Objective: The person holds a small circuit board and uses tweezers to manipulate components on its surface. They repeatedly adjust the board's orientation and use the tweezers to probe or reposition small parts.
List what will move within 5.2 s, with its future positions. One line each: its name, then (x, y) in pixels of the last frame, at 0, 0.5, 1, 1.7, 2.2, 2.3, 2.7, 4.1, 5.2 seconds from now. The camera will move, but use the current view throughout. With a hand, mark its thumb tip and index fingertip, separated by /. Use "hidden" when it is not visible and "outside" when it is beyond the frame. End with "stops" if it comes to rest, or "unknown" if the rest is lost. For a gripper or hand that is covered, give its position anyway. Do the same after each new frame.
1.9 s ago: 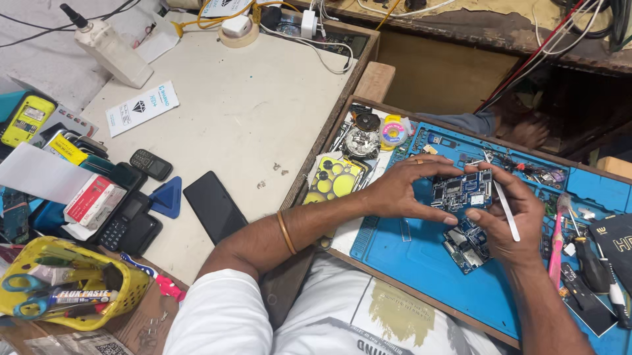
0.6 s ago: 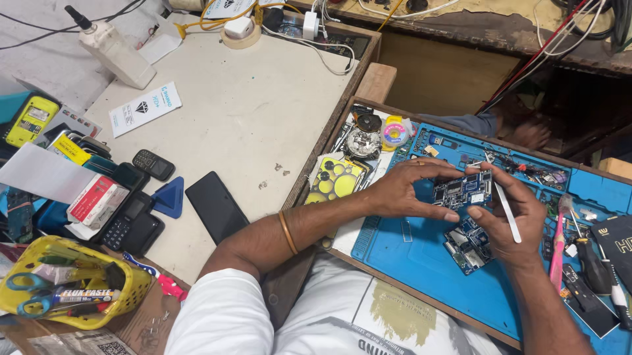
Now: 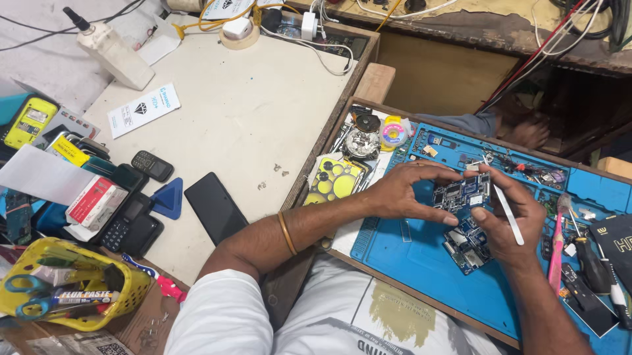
blue circuit board with long narrow arm: (463, 193) (464, 194) (463, 193) (464, 173) stops
silver metal tweezers: (508, 211) (510, 213) (511, 213) (513, 198) (507, 203) stops
left hand: (445, 225)/(458, 181) (446, 227)/(459, 183) (448, 226)/(462, 181) (442, 197)/(450, 137) (444, 203)/(449, 145) (444, 201)/(450, 146) (444, 205)/(451, 154) (448, 208)/(452, 156) (448, 208)/(449, 143)
right hand: (471, 210)/(485, 168) (476, 211)/(487, 171) (474, 210)/(486, 170) (465, 208)/(494, 165) (461, 208)/(497, 169) stops

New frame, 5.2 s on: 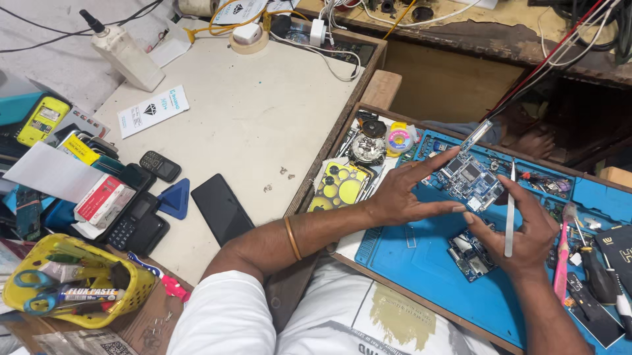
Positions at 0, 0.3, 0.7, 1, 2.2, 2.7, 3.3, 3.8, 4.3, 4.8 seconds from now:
blue circuit board with long narrow arm: (472, 182) (471, 181) (472, 181) (472, 181) (469, 181) (455, 188) (456, 187) (456, 192) (470, 170) (467, 156)
silver metal tweezers: (511, 212) (510, 212) (511, 212) (510, 213) (504, 210) (492, 219) (492, 217) (491, 223) (502, 210) (504, 210)
left hand: (453, 214)/(455, 150) (453, 215)/(457, 150) (452, 213)/(457, 149) (452, 211)/(456, 150) (453, 210)/(449, 135) (454, 219)/(467, 168) (456, 218)/(463, 177) (453, 226)/(461, 183) (451, 196)/(464, 191) (442, 167)/(452, 176)
right hand: (464, 215)/(501, 179) (464, 216)/(501, 181) (466, 215)/(501, 182) (465, 214)/(499, 182) (463, 214)/(494, 178) (464, 221)/(470, 185) (464, 221)/(471, 185) (461, 225)/(470, 191) (463, 211)/(493, 177) (473, 202)/(494, 176)

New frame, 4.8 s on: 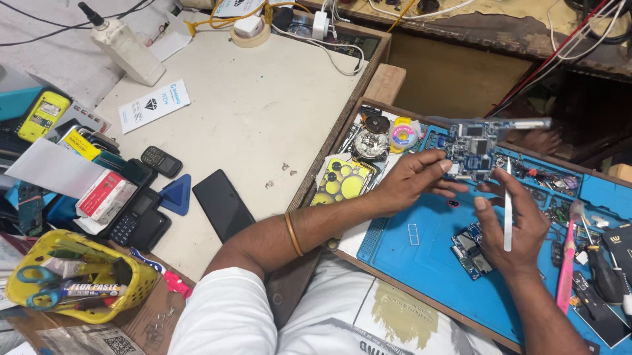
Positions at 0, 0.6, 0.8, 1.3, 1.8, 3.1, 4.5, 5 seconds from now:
blue circuit board with long narrow arm: (472, 151) (475, 181) (465, 169) (460, 169) (461, 166) (466, 173) (459, 168) (463, 169)
silver metal tweezers: (509, 206) (514, 224) (515, 214) (514, 214) (508, 215) (486, 216) (524, 212) (516, 217)
left hand: (446, 163)/(457, 172) (460, 190)/(471, 184) (451, 175)/(465, 170) (451, 175)/(458, 174) (449, 173)/(458, 170) (456, 187)/(466, 178) (450, 177)/(450, 173) (453, 178)/(459, 173)
right hand: (477, 199)/(499, 171) (492, 196)/(489, 191) (502, 191)/(492, 187) (497, 195)/(501, 187) (489, 197)/(489, 192) (471, 203)/(476, 189) (499, 196)/(502, 188) (493, 199)/(495, 194)

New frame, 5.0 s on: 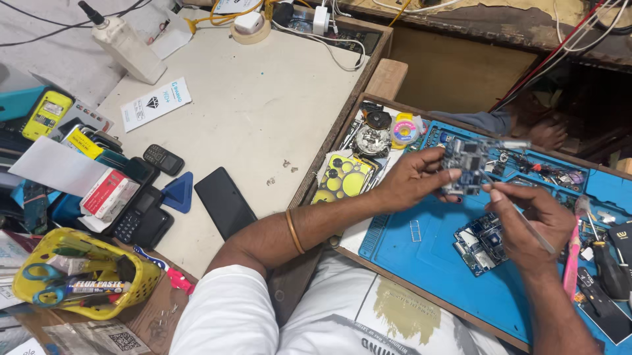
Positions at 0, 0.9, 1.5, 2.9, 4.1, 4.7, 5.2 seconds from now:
blue circuit board with long narrow arm: (465, 165) (453, 149) (459, 157) (463, 168) (463, 163) stops
silver metal tweezers: (519, 213) (539, 213) (531, 203) (520, 208) (526, 209) (516, 208) (492, 215)
left hand: (455, 174)/(461, 169) (446, 157)/(451, 152) (447, 163)/(448, 148) (453, 176)/(450, 169) (453, 173)/(456, 162) stops
right hand: (496, 195)/(498, 190) (518, 188)/(511, 194) (506, 188)/(498, 177) (493, 192)/(494, 180) (503, 190)/(505, 185) (496, 192)/(495, 186) (473, 198)/(477, 189)

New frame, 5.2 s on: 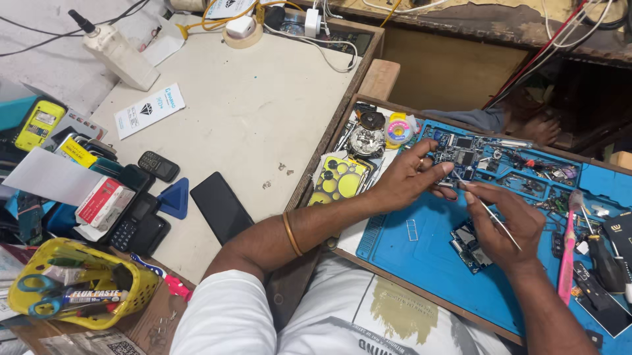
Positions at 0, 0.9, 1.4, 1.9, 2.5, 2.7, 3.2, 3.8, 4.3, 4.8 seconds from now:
blue circuit board with long narrow arm: (457, 158) (458, 160) (457, 157) (466, 165) (465, 169) (463, 169) (461, 166) (458, 155) (458, 155) (455, 146)
silver metal tweezers: (489, 211) (507, 205) (500, 206) (489, 203) (493, 204) (517, 205) (536, 198) (498, 205) (507, 209) (508, 200)
left hand: (448, 168)/(450, 156) (449, 169)/(453, 158) (447, 171)/(451, 141) (450, 185)/(452, 148) (449, 188)/(452, 152) (451, 186)/(459, 153) (446, 180)/(459, 154) (445, 171)/(449, 144) (446, 170)/(450, 142) (444, 163)/(443, 136)
right hand: (469, 195)/(473, 186) (484, 189)/(486, 183) (482, 189)/(488, 185) (477, 189)/(477, 179) (480, 188)/(481, 182) (493, 185)/(493, 178) (509, 181)/(507, 178) (481, 188)/(482, 184) (489, 186)/(488, 181) (490, 181)/(490, 174)

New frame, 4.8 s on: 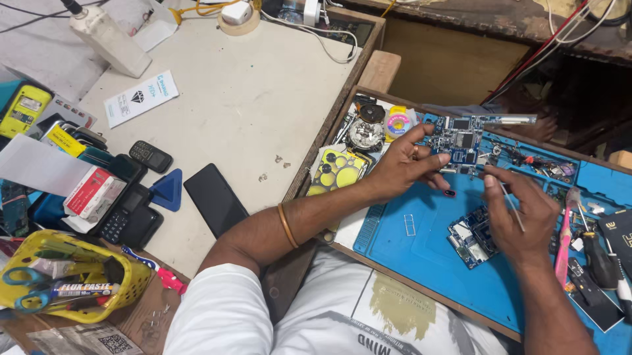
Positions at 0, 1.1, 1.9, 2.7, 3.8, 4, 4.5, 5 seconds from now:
silver metal tweezers: (508, 197) (493, 205) (495, 204) (515, 200) (516, 197) (506, 200) (483, 209) (484, 205)
left hand: (444, 159)/(444, 131) (444, 165)/(445, 134) (444, 172)/(446, 141) (445, 167)/(449, 145) (441, 161)/(438, 138) (438, 160)/(435, 136) (437, 153)/(437, 132) (437, 158)/(435, 131)
right hand: (490, 178)/(491, 170) (480, 188)/(481, 177) (481, 187)/(480, 177) (489, 187)/(492, 182) (496, 185)/(500, 189) (489, 186)/(494, 191) (471, 193)/(480, 195) (473, 190)/(483, 195)

